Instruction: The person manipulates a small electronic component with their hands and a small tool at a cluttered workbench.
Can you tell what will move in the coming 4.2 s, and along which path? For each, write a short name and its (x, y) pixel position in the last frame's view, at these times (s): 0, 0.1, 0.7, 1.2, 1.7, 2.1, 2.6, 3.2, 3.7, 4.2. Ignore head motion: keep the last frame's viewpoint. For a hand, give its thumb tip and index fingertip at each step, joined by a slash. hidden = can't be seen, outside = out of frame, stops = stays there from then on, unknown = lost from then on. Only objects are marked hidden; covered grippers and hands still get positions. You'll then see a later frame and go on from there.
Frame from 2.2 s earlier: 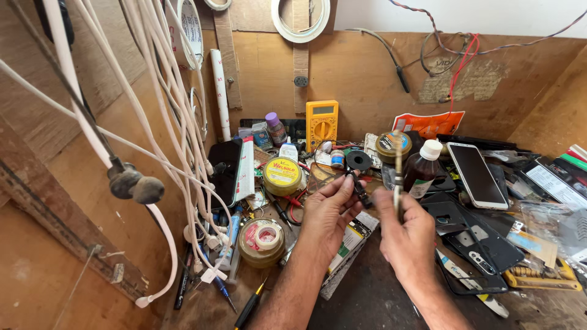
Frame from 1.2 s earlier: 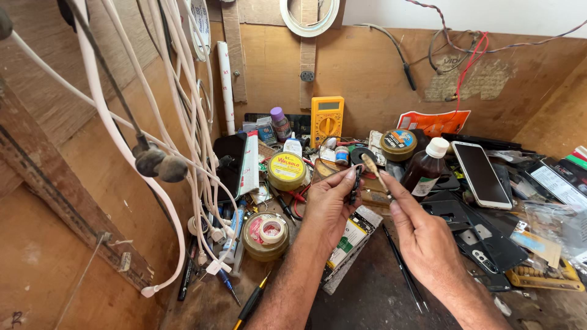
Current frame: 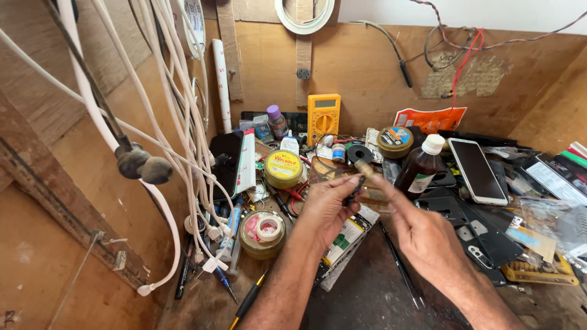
small cleaning brush: (376, 180) (386, 174) (380, 181) (396, 162) (407, 158) (387, 176) (405, 177) (368, 222) (371, 219) (362, 213)
black phone speaker module: (354, 191) (353, 190) (355, 191) (363, 197) (375, 187) (369, 180) (351, 166) (321, 177) (321, 182) (320, 183)
left hand: (355, 179)/(362, 178) (355, 180)/(362, 179) (355, 177)/(363, 178) (364, 187)/(371, 190) (366, 188)/(376, 179) (363, 186)/(370, 173) (344, 178)/(349, 160) (316, 178)/(317, 165) (314, 187)/(315, 173) (314, 189)/(315, 174)
right hand: (390, 210)/(382, 172) (398, 200)/(391, 167) (394, 211)/(385, 172) (387, 182)/(381, 187) (396, 169)/(394, 187) (392, 205)/(388, 169) (410, 199)/(408, 172) (383, 241)/(371, 218) (379, 234)/(370, 216) (373, 230)/(363, 209)

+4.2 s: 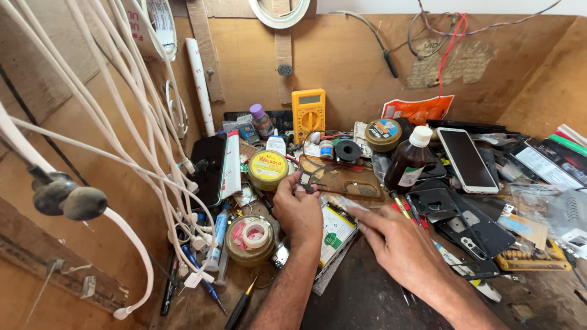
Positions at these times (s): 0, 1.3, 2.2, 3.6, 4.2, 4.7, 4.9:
small cleaning brush: (350, 211) (371, 224) (378, 222) (358, 208) (370, 188) (371, 184) (366, 182)
black phone speaker module: (306, 182) (306, 181) (306, 182) (308, 181) (340, 180) hidden hidden
left hand: (301, 189)/(301, 173) (301, 189)/(299, 173) (305, 189)/(298, 175) (302, 188)/(302, 174) (339, 185)/(326, 156) (344, 183)/(319, 138) (345, 188)/(322, 139)
right hand: (362, 228)/(351, 206) (388, 249)/(377, 224) (395, 246)/(386, 227) (370, 230)/(364, 210) (382, 209)/(376, 187) (385, 211)/(383, 185) (381, 208)/(378, 187)

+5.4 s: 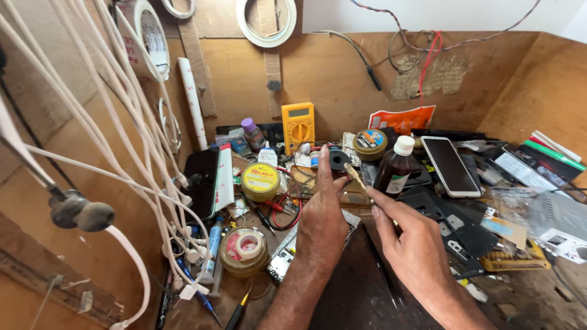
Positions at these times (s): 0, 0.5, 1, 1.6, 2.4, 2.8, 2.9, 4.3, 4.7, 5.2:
small cleaning brush: (363, 186) (361, 188) (365, 189) (383, 167) (376, 171) (365, 182) (361, 186) (365, 192) (364, 196) (353, 199)
black phone speaker module: hidden hidden hidden hidden (356, 198) (339, 197) (337, 198) (339, 201) (338, 204) (334, 204)
left hand: (337, 196)/(316, 149) (336, 198)/(318, 148) (339, 196)/(321, 149) (349, 196)/(340, 154) (355, 192)/(360, 191) (340, 187)/(349, 185) (338, 186)/(347, 184) (341, 193)/(347, 191) (340, 193)/(348, 189) (338, 192)/(344, 192)
right hand: (375, 213)/(372, 192) (375, 214)/(370, 192) (380, 218)/(374, 196) (377, 184)/(379, 204) (366, 189)/(368, 204) (380, 206)/(373, 178) (377, 212)/(369, 185) (382, 221)/(371, 194) (379, 225)/(370, 197) (373, 222)/(364, 194)

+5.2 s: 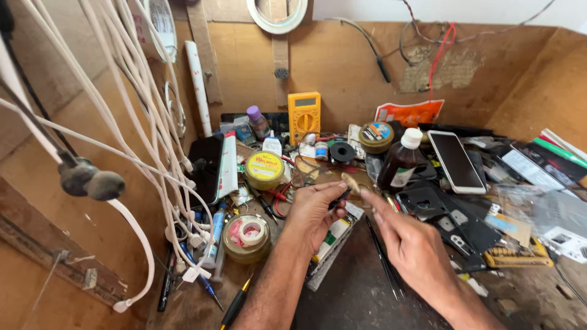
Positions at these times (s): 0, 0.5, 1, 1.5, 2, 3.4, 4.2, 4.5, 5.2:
small cleaning brush: (360, 193) (365, 189) (374, 193) (381, 185) (376, 185) (357, 194) (369, 191) (360, 196) (383, 198)
right hand: (380, 217)/(371, 189) (378, 215)/(372, 187) (385, 220)/(378, 189) (394, 207)/(389, 180) (387, 211)/(381, 185) (374, 218)/(366, 194) (380, 215)/(375, 192) (375, 219)/(369, 196) (386, 216)/(375, 190)

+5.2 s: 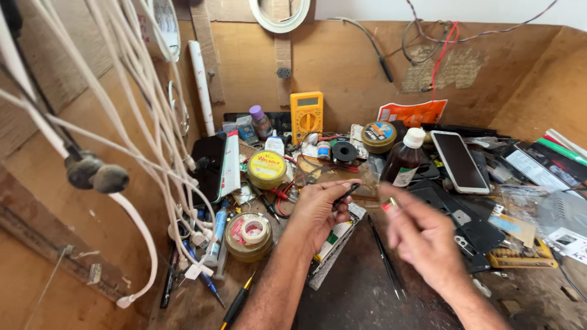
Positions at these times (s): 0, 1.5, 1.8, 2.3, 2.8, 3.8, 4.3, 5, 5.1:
small cleaning brush: (385, 194) (370, 190) (388, 186) (380, 186) (355, 165) (354, 165) (348, 169) (393, 159) (395, 159)
black phone speaker module: (345, 194) (344, 194) (330, 187) (334, 201) (338, 216) stops
left hand: (348, 184)/(358, 182) (346, 184)/(352, 187) (330, 175)/(338, 171) (335, 196)/(332, 190) (335, 201)/(326, 202) (322, 173)/(320, 174) (322, 172)/(319, 174) (360, 189)/(362, 154) (362, 191)/(366, 155)
right hand: (387, 212)/(377, 186) (381, 213)/(375, 191) (399, 207)/(404, 184) (378, 202)/(387, 199) (349, 186)/(358, 186) (344, 187)/(352, 191) (342, 187)/(347, 188) (377, 181)/(392, 192) (379, 182)/(395, 190)

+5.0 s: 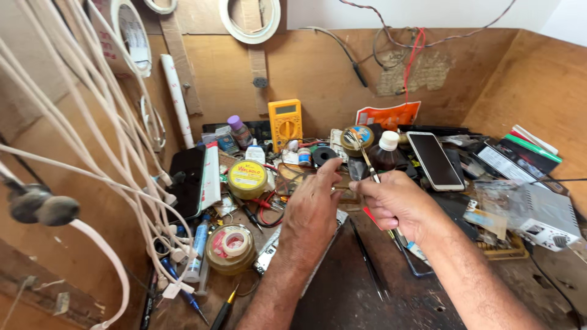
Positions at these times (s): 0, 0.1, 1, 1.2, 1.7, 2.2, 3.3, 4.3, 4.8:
small cleaning brush: (369, 163) (371, 163) (372, 164) (378, 159) (360, 181) (346, 190) (348, 192) (351, 194) (352, 196)
tiny electronic component: (349, 187) (352, 186) (350, 188) (343, 186) (341, 182) (338, 190) (335, 193) (342, 195) (339, 196)
left hand: (338, 195)/(336, 160) (340, 197)/(340, 162) (343, 195)/(341, 169) (339, 190)/(319, 167) (332, 188)/(312, 176) (332, 190)/(313, 179) (331, 195)/(314, 186) stops
right hand: (355, 186)/(370, 195) (357, 186)/(372, 194) (356, 188)/(372, 194) (382, 167)/(367, 187) (366, 203)/(359, 182) (357, 210)/(350, 185) (359, 212)/(354, 191) (363, 217)/(356, 194) (364, 215)/(360, 194)

